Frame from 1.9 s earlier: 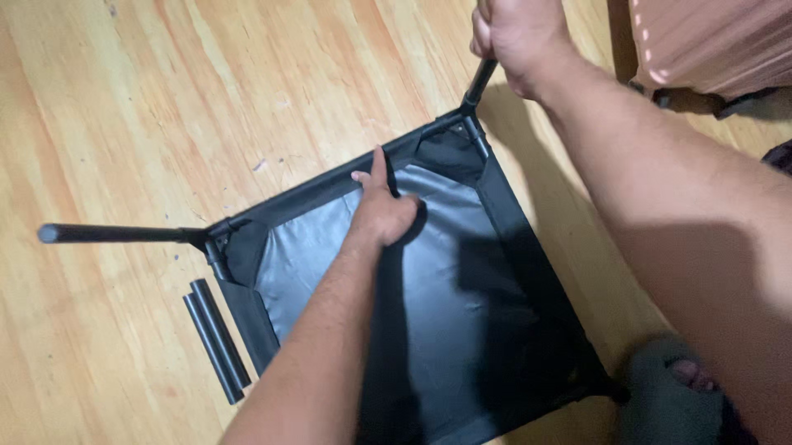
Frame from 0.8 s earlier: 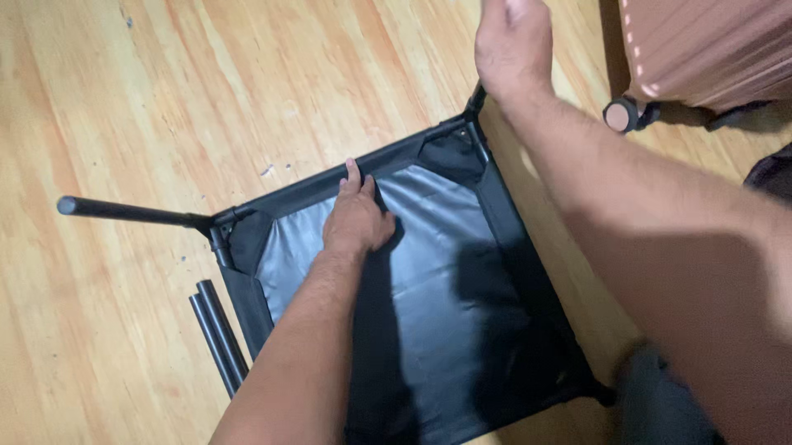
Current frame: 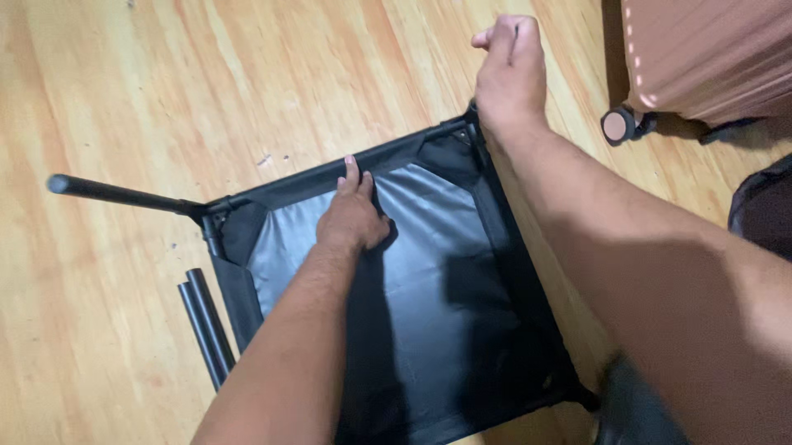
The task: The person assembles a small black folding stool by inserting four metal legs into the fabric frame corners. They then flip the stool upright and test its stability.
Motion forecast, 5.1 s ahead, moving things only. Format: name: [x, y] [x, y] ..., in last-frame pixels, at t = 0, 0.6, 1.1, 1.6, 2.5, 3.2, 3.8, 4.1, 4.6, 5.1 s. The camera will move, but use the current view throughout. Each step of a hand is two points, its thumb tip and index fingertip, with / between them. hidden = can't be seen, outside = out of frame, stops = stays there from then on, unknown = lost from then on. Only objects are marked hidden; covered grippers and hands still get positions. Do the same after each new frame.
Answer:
black metal stool leg: [496, 70] [491, 76] [493, 84] [487, 102] [487, 102] [487, 102] [487, 102] [487, 102] [487, 102] [467, 112]
black metal stool leg: [200, 336] [200, 336] [200, 336] [200, 336] [203, 363] [268, 426] outside outside outside hidden
left hand: [391, 222]/[367, 172] [391, 220]/[368, 175] [364, 223]/[358, 209] [241, 297]/[244, 297] [238, 382]/[220, 378] outside/[256, 420] outside outside outside outside
right hand: [508, 22]/[495, 41] [499, 17]/[500, 52] [491, 81]/[494, 78] [384, 227]/[381, 207] [341, 332]/[335, 319] [315, 382]/[312, 361] [324, 420]/[323, 407] [333, 418]/[332, 406] outside [321, 428]/[316, 409]

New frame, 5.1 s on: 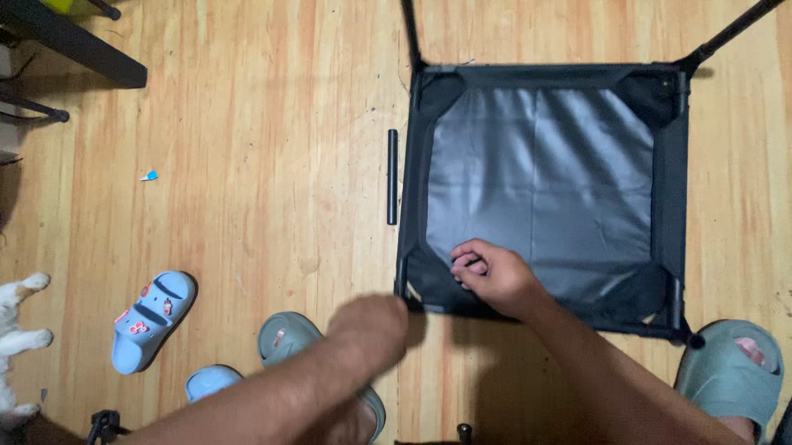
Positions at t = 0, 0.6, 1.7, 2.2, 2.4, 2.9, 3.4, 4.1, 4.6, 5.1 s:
black fabric stool frame: [542, 193] [554, 163] [552, 169] stops
black metal stool leg: [746, 20] [766, 3] [737, 61] outside stops
left hand: [392, 343]/[388, 327] [395, 267]/[389, 262] [373, 244]/[390, 272] [344, 253]/[375, 265] [348, 250]/[386, 276] [354, 251]/[388, 279] [351, 250]/[383, 271] [358, 246]/[382, 279] [351, 253]/[381, 272] [358, 250]/[378, 278]
right hand: [457, 273]/[453, 261] [471, 235]/[469, 222] [433, 259]/[427, 251] [432, 248]/[426, 242] [419, 253]/[412, 248] [431, 251]/[425, 247] [423, 247]/[417, 242] [423, 248]/[417, 246] [413, 249]/[407, 244] [419, 250]/[413, 247]

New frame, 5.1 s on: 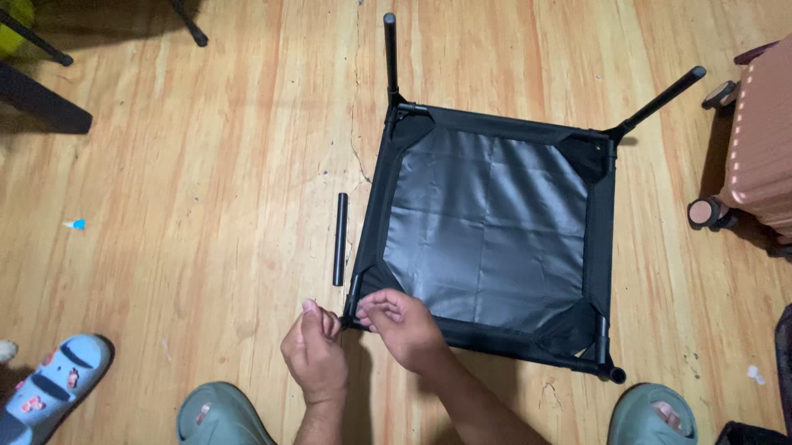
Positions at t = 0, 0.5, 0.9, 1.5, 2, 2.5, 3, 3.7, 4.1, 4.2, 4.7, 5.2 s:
black fabric stool frame: [485, 230] [485, 230] [485, 230] [485, 230] [485, 230] [490, 246] [484, 243] [484, 243] [484, 243] [484, 243] [470, 221] [455, 210]
black metal stool leg: [662, 99] [662, 99] [662, 99] [662, 99] [662, 99] [638, 98] [634, 97] [634, 97] [634, 97] [634, 97] [633, 94] [633, 85]
black metal stool leg: [329, 326] [326, 325] [330, 319] [334, 323] [335, 366] [342, 377] [342, 378] [342, 378] [342, 378] [342, 378] [317, 336] [299, 315]
black metal stool leg: [340, 239] [340, 239] [340, 239] [340, 239] [340, 239] [340, 239] [351, 237] [542, 237] [645, 272] [658, 294] [631, 283] [616, 283]
left hand: [305, 306]/[323, 336] [307, 297]/[329, 329] [318, 289]/[335, 323] [321, 296]/[341, 326] [327, 333]/[342, 352] [350, 279]/[348, 306] [361, 265]/[339, 264] [525, 274]/[516, 251] [551, 314]/[541, 286] [520, 345]/[514, 321] [460, 336]/[460, 324] [439, 325]/[435, 311]
right hand: [366, 308]/[360, 305] [373, 284]/[365, 280] [372, 282]/[364, 279] [374, 292]/[365, 291] [496, 341]/[490, 347] [496, 336]/[497, 349] [509, 344]/[497, 347] [571, 233]/[589, 191] [672, 253]/[688, 234] [684, 269]/[700, 258] [650, 270]/[661, 260] [631, 273]/[637, 262]

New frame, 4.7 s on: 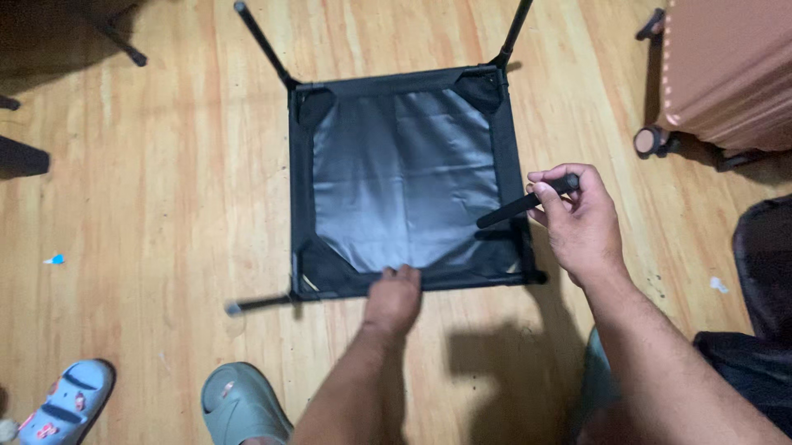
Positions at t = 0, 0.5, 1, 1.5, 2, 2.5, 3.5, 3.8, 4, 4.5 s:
black fabric stool frame: [406, 180] [387, 171] [382, 161] stops
black metal stool leg: [517, 22] [503, 12] [491, 17] [511, 37] stops
black metal stool leg: [259, 303] [236, 287] [243, 287] [250, 285] stops
black metal stool leg: [527, 203] [520, 208] [551, 227] [548, 234] [546, 236] [544, 232] [548, 236] [547, 237] [548, 236] [542, 241]
left hand: [411, 289]/[411, 278] [387, 282]/[383, 270] [389, 267]/[388, 257] [392, 264]/[392, 253] [395, 266]/[394, 253] [394, 265]/[393, 253] [394, 261]/[396, 253] [394, 261]/[397, 254] [395, 264]/[398, 255] [321, 293]/[314, 303]
right hand: [541, 187]/[550, 175] [534, 194]/[539, 184] [558, 218]/[567, 208] [550, 234]/[554, 225] [547, 233]/[547, 224] [555, 208]/[550, 219] [582, 193]/[560, 228] [565, 190]/[557, 228] [562, 179]/[558, 222] [548, 181]/[542, 221]

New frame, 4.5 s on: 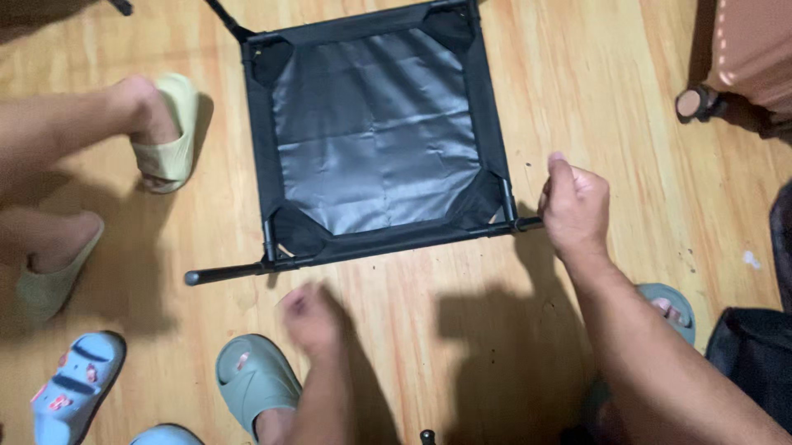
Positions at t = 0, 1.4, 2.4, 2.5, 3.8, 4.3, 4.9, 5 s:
black fabric stool frame: [376, 132] [376, 132] [376, 132] [376, 132] [417, 142] [412, 104] [404, 66] [417, 95]
black metal stool leg: [225, 272] [225, 272] [225, 272] [225, 272] [257, 268] [149, 160] outside outside
black metal stool leg: [549, 221] [589, 272] [589, 272] [589, 272] [631, 225] [729, 61] hidden hidden
left hand: [309, 277]/[303, 287] [239, 269]/[243, 267] [272, 121]/[288, 99] [268, 127]/[285, 106] [292, 266]/[288, 263] [235, 219]/[227, 206] outside [67, 159]/[22, 116]
right hand: [558, 156]/[549, 203] [573, 205]/[561, 231] [485, 66]/[476, 35] [491, 67]/[481, 40] [572, 233]/[575, 228] [639, 143]/[635, 142] [674, 40]/[679, 17] [663, 63]/[671, 37]

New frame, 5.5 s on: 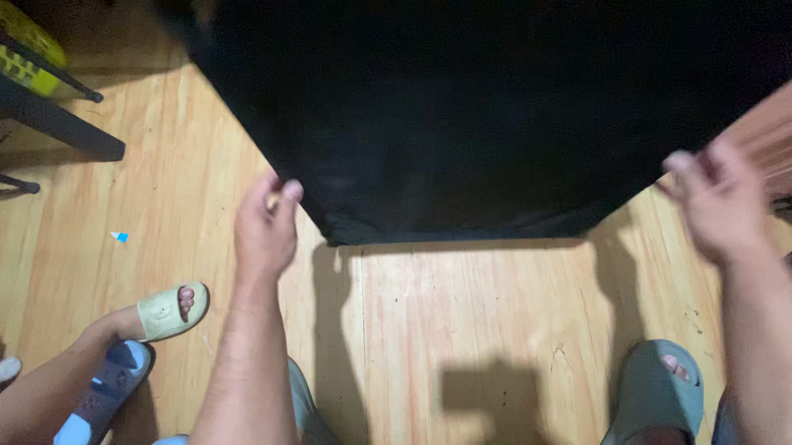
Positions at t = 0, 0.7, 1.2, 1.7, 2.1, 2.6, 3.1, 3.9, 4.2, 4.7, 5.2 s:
black fabric stool frame: [470, 105] [481, 187] [476, 198] [495, 144] [490, 78] [483, 98] [490, 105] [482, 162] [476, 167] [473, 168] [478, 174]
black metal stool leg: hidden hidden hidden hidden [347, 183] [353, 185] [360, 168] hidden hidden hidden hidden
left hand: [293, 180]/[291, 164] [329, 177]/[333, 182] [321, 240]/[310, 181] [288, 158]/[295, 122] [274, 120]/[285, 110] [290, 138]/[294, 127] [243, 96]/[273, 102] [336, 206]/[331, 202] [337, 216]/[334, 210] [336, 211]/[322, 207] [404, 135]/[383, 76]
right hand: [672, 157]/[674, 146] [632, 167]/[640, 151] [635, 216]/[655, 167] [718, 132]/[696, 99] [713, 112]/[702, 97] [720, 89]/[696, 95] [788, 70]/[721, 71] [646, 177]/[638, 163] [634, 189]/[633, 173] [625, 188]/[632, 170] [660, 95]/[625, 42]

